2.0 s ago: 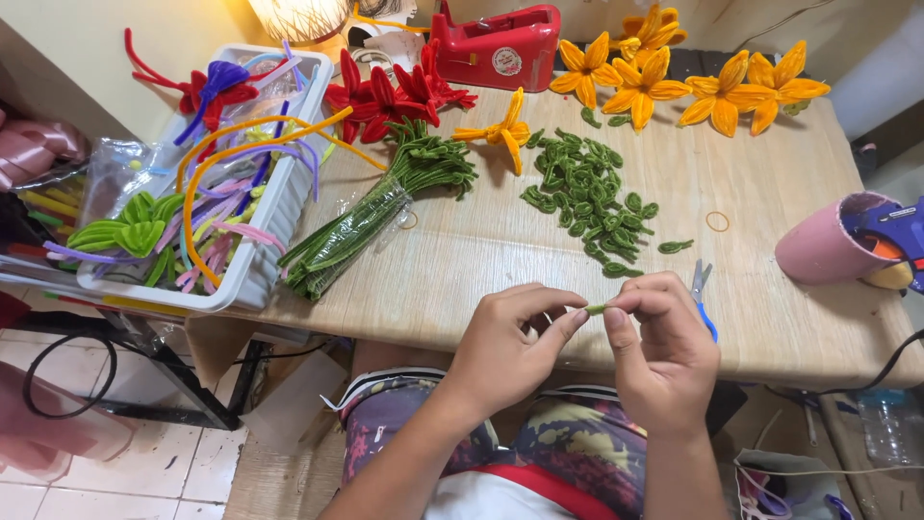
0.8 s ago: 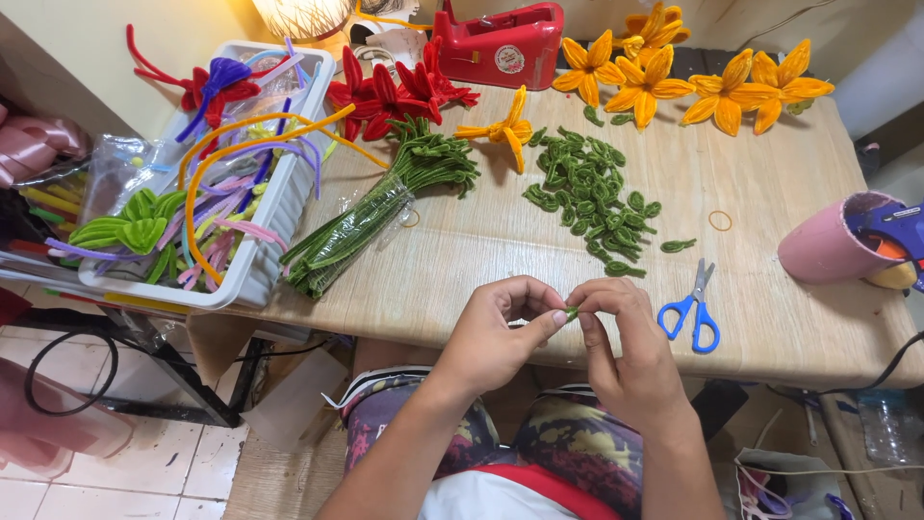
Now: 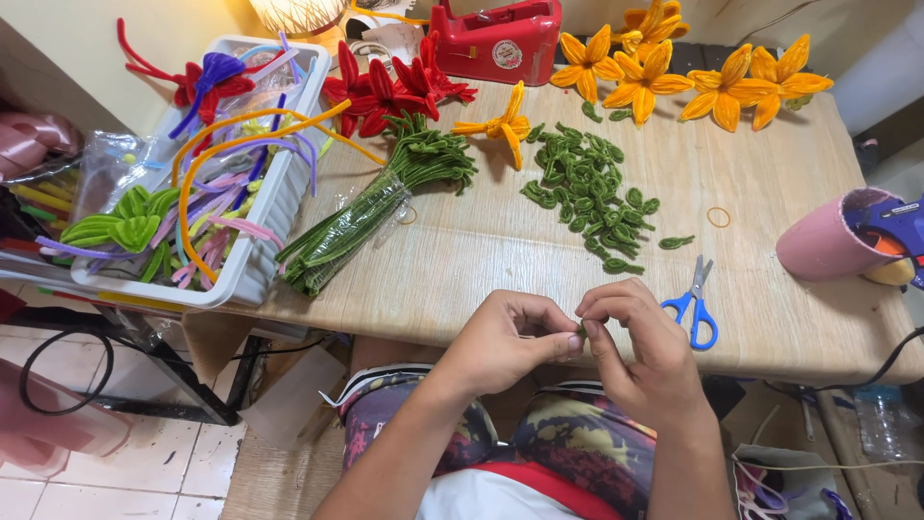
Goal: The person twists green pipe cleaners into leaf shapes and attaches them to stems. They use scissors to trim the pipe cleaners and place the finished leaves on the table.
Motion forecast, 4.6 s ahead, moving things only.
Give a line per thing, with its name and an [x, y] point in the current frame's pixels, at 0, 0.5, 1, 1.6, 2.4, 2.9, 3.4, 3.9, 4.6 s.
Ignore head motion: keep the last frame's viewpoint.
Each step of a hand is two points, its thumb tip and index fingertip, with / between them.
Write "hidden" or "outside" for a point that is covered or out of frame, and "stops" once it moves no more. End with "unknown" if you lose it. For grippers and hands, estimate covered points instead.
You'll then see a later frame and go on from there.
green pipe cleaner leaf: [582, 328] [588, 308] [586, 313] [585, 315] [583, 324] [584, 330] [579, 322] [572, 315] [568, 316]
left hand: [582, 341]/[578, 337] [586, 326]/[588, 321] [587, 325]/[589, 344] [580, 324]/[592, 335] [573, 332]/[581, 344] [575, 342]/[574, 361] [574, 329]/[576, 349] [561, 307]/[569, 323] [565, 341]/[572, 346]
right hand: [591, 321]/[589, 322] [598, 317]/[598, 314] [595, 320]/[596, 319] [592, 319]/[596, 323] [588, 333]/[598, 341] [592, 339]/[600, 345] [590, 324]/[582, 312] [592, 330]/[568, 316] [577, 334]/[583, 338]

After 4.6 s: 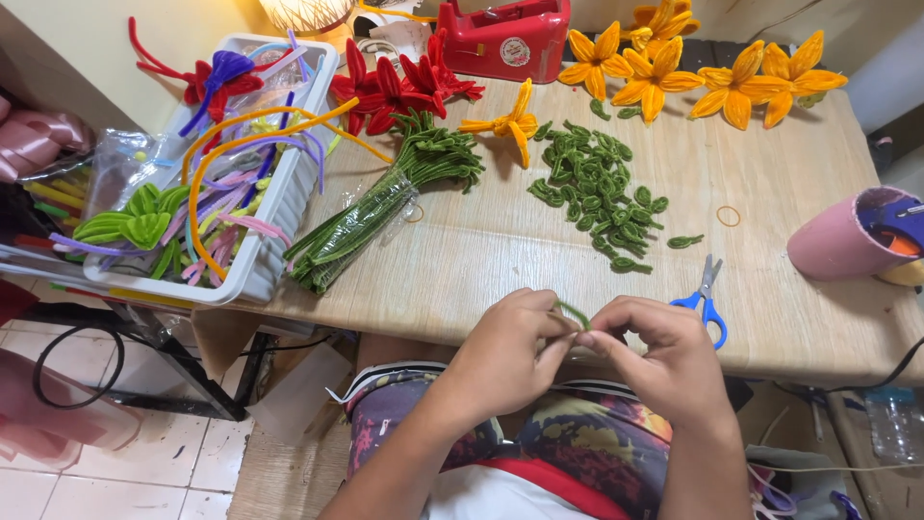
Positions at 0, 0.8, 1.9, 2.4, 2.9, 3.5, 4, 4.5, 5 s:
green pipe cleaner leaf: [576, 315] [581, 303] [608, 311] [610, 316] [611, 318] [599, 317] [615, 324] [609, 309] [624, 339]
left hand: [573, 339]/[580, 344] [575, 296]/[577, 293] [571, 289]/[575, 282] [585, 299]/[584, 288] [584, 311]/[588, 305] [579, 305]/[587, 314] [584, 323]/[596, 324] [594, 306]/[601, 305] [577, 339]/[585, 334]
right hand: [585, 333]/[590, 337] [586, 310]/[591, 302] [611, 308]/[612, 311] [595, 310]/[599, 310] [608, 313]/[608, 319] [598, 320]/[595, 320] [603, 315]/[598, 321] [607, 303]/[606, 301] [609, 332]/[599, 331]

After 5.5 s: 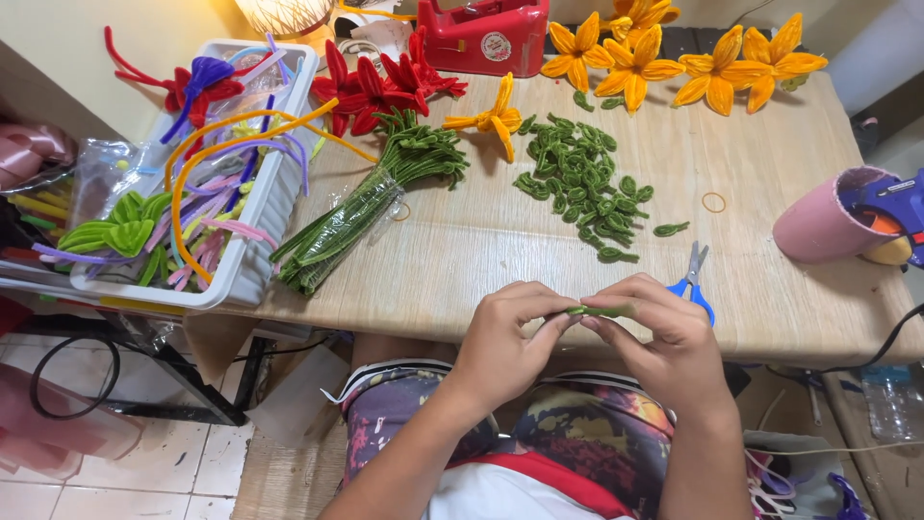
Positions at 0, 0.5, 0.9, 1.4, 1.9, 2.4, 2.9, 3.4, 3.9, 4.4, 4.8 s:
green pipe cleaner leaf: [588, 311] [585, 309] [588, 309] [584, 296] [578, 289] [569, 313] [566, 314] [569, 315] [566, 324] [564, 342] [564, 340]
left hand: [569, 317]/[588, 309] [563, 322]/[574, 324] [565, 322]/[575, 327] [576, 307]/[581, 288] [575, 292]/[581, 287] [554, 325]/[572, 318] [560, 322]/[575, 321] [558, 317]/[577, 327] [558, 333]/[575, 336] [562, 356]/[571, 364] [554, 346]/[542, 359]
right hand: [588, 315]/[581, 311] [584, 315]/[579, 322] [587, 314]/[582, 321] [591, 295]/[587, 300] [584, 292]/[585, 293] [574, 317]/[566, 318] [570, 310]/[565, 312] [585, 312]/[580, 314] [583, 315]/[573, 329] [575, 336]/[565, 339] [572, 330]/[577, 358]

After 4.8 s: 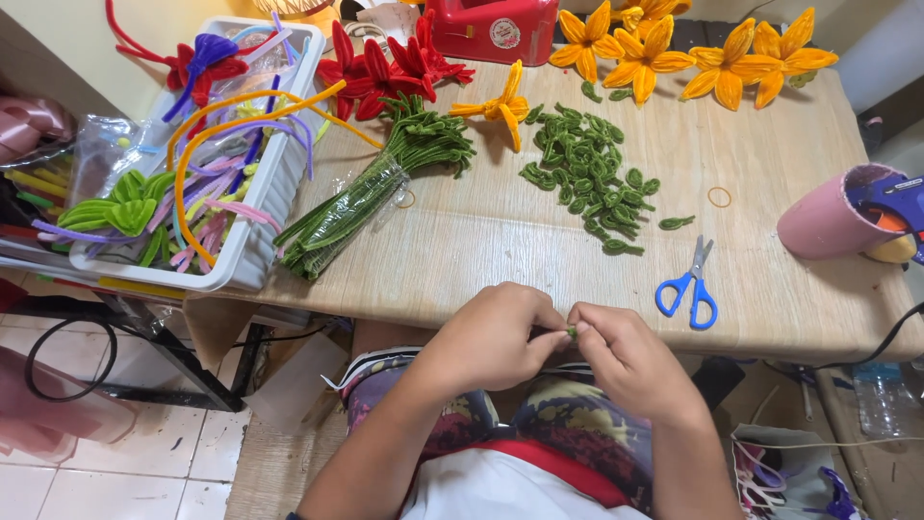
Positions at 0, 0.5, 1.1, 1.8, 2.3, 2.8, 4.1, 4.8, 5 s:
green pipe cleaner leaf: [572, 332] [574, 321] [579, 305] [577, 292] [568, 282] [566, 281] hidden hidden hidden
long green pipe cleaner: hidden hidden hidden hidden hidden hidden hidden [484, 129] [590, 90]
left hand: [562, 338]/[550, 351] [557, 328]/[567, 346] [565, 308]/[577, 311] [572, 286]/[576, 293] [560, 275]/[564, 284] [560, 279]/[563, 288] [419, 164]/[415, 146] [414, 163]/[418, 159] [409, 159]/[408, 146]
right hand: [580, 323]/[584, 351] [577, 323]/[564, 306] [599, 322]/[592, 339] [589, 298]/[597, 333] [563, 290]/[570, 271] [573, 290]/[573, 279] [452, 148]/[457, 136] [564, 116]/[562, 117] [667, 157]/[665, 166]

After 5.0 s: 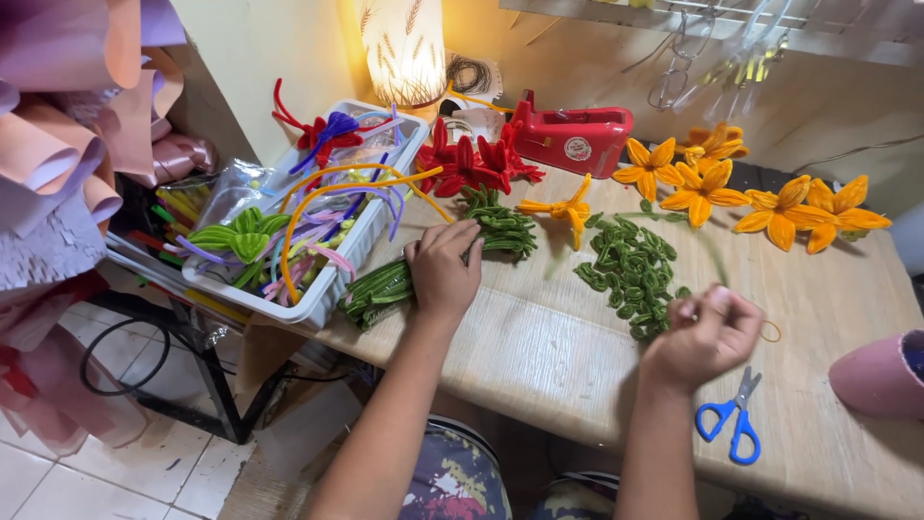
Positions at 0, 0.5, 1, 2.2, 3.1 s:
long green pipe cleaner: [657, 215] [606, 316] [589, 304] [567, 303] [582, 337]
left hand: [480, 240]/[481, 229] [594, 375]/[592, 328] [568, 337]/[579, 309] [530, 307]/[575, 291] [581, 404]/[583, 395]
right hand: [723, 286]/[721, 294] [694, 315]/[696, 323] [644, 352]/[638, 352] [568, 387]/[558, 401] [581, 409]/[580, 418]

